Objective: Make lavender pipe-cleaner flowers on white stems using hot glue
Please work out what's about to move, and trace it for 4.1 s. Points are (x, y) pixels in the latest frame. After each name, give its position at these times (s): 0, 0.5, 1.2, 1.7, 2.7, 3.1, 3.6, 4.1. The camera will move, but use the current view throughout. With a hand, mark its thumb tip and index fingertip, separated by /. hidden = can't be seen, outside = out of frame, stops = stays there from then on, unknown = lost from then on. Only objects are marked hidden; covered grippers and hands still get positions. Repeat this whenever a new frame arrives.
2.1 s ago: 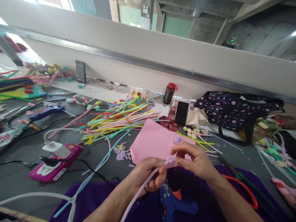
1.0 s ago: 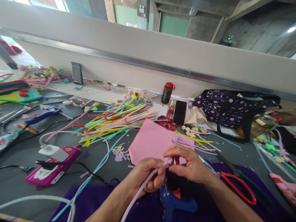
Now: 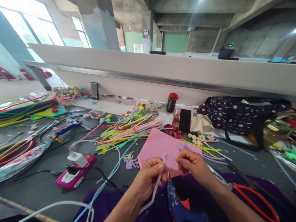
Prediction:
pale lavender pipe-cleaner stem with flower: (156, 185) (161, 186) (157, 190) (168, 178) (155, 184) (144, 196) (146, 199) (149, 192)
left hand: (164, 165)/(163, 172) (172, 169)/(168, 176) (175, 169)/(173, 175) (176, 172)/(175, 177) (169, 161)/(165, 168) (167, 160)/(167, 162) (166, 160)/(166, 165) (163, 156)/(163, 161)
right hand: (177, 160)/(179, 165) (176, 165)/(174, 163) (176, 172)/(172, 163) (175, 173)/(172, 163) (171, 185)/(170, 186) (191, 155)/(185, 151) (183, 159)/(183, 162) (181, 160)/(180, 161)

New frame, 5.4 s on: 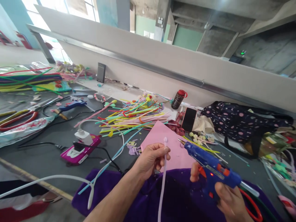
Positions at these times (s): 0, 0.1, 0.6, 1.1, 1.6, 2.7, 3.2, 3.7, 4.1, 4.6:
pale lavender pipe-cleaner stem with flower: (163, 179) (163, 179) (162, 176) (163, 174) (162, 174) (161, 174) (161, 174) (160, 175) (154, 175) (157, 183)
blue hot glue gun with orange trigger: (213, 170) (206, 164) (201, 160) (198, 160) (196, 159) (195, 160) (195, 160) (194, 161) (183, 199) (173, 195)
left hand: (169, 148)/(167, 153) (169, 148)/(166, 153) (170, 149)/(165, 154) (170, 149)/(166, 153) (171, 150)/(166, 154) (170, 149)/(166, 154) (170, 149)/(166, 154) (170, 149)/(166, 154) (162, 140)/(159, 145) (170, 147)/(166, 152)
right hand: (210, 178)/(191, 176) (207, 176)/(189, 173) (206, 172)/(191, 170) (201, 173)/(191, 172) (199, 172)/(192, 173) (198, 173)/(192, 176) (197, 172)/(192, 177) (197, 173)/(190, 175) (194, 208)/(185, 185) (185, 205)/(179, 184)

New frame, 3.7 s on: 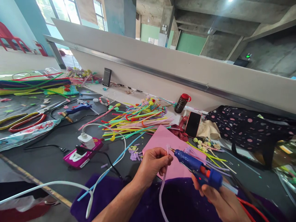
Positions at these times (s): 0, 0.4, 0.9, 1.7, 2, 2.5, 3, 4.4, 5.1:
pale lavender pipe-cleaner stem with flower: (162, 184) (156, 184) (159, 194) (159, 192) (160, 190) (163, 192) (163, 193) (164, 196) (163, 193)
blue hot glue gun with orange trigger: (199, 171) (188, 213) (177, 208) (179, 210) stops
left hand: (173, 156)/(169, 161) (165, 146)/(161, 152) (173, 154)/(169, 160) (175, 157)/(172, 164) (175, 157)/(171, 163) (179, 159)/(174, 164) stops
right hand: (203, 185)/(195, 187) outside/(189, 198) (190, 220)/(182, 195) (182, 160)/(182, 162) (184, 153)/(183, 156) (185, 156)/(185, 153) (183, 162)/(182, 157) (182, 161)/(181, 154) (182, 161)/(179, 162)

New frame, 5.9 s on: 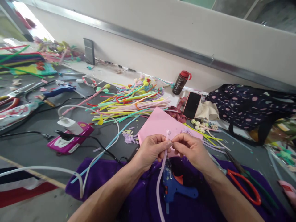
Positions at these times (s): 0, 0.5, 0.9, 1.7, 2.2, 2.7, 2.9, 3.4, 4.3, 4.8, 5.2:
pale lavender pipe-cleaner stem with flower: (160, 176) (159, 176) (159, 177) (157, 174) (155, 173) (155, 173) (155, 173) (146, 173) (140, 178) stops
left hand: (173, 141)/(170, 148) (174, 143)/(170, 149) (173, 142)/(169, 147) (172, 141)/(168, 148) (171, 141)/(167, 149) (173, 142)/(167, 149) (172, 141)/(167, 149) (174, 145)/(174, 153) (172, 147)/(170, 157) (170, 148)/(169, 156) (169, 148)/(169, 156)
right hand: (174, 145)/(173, 146) (174, 146)/(177, 150) (175, 144)/(175, 147) (174, 143)/(174, 146) (174, 141)/(172, 141) (174, 145)/(173, 146) (176, 145)/(175, 148) (181, 138)/(182, 140) (180, 143)/(181, 146) (180, 145)/(179, 148) (180, 145)/(178, 148)

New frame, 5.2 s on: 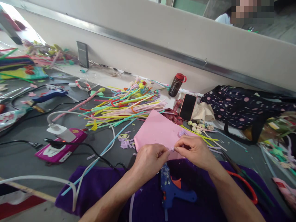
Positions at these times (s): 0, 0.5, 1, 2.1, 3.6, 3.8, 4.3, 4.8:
pale lavender pipe-cleaner stem with flower: (137, 188) (141, 179) (140, 181) (141, 181) (145, 184) (145, 184) (145, 184) (150, 178)
left hand: (166, 152)/(166, 160) (171, 152)/(169, 161) (171, 155)/(171, 164) (171, 152)/(171, 160) (169, 152)/(169, 157) stops
right hand: (177, 148)/(175, 151) (184, 143)/(179, 144) (177, 159)/(171, 148) (175, 158)/(172, 152) (171, 152)/(170, 143) (171, 151)/(169, 143) (172, 150)/(170, 146) (179, 144)/(175, 136)

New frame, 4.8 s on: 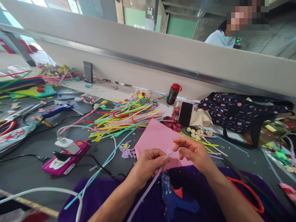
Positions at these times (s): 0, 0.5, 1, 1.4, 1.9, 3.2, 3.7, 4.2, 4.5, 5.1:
pale lavender pipe-cleaner stem with flower: (150, 186) (153, 187) (155, 187) (154, 188) (154, 183) (155, 187) (154, 186) (155, 179) (156, 179) (163, 161)
left hand: (170, 156)/(168, 165) (171, 159)/(170, 169) (171, 159)/(172, 171) (171, 159)/(172, 171) (173, 159)/(171, 168) (172, 159)/(171, 167) (173, 158)/(171, 168) (171, 156)/(171, 165) (170, 154)/(171, 162) (168, 158)/(166, 157)
right hand: (177, 151)/(173, 143) (176, 159)/(171, 148) (173, 165)/(169, 154) (173, 163)/(170, 157) (175, 164)/(170, 150) (172, 159)/(169, 153) (172, 159)/(168, 155) (172, 162)/(168, 150) (171, 157)/(168, 149) (170, 161)/(167, 149)

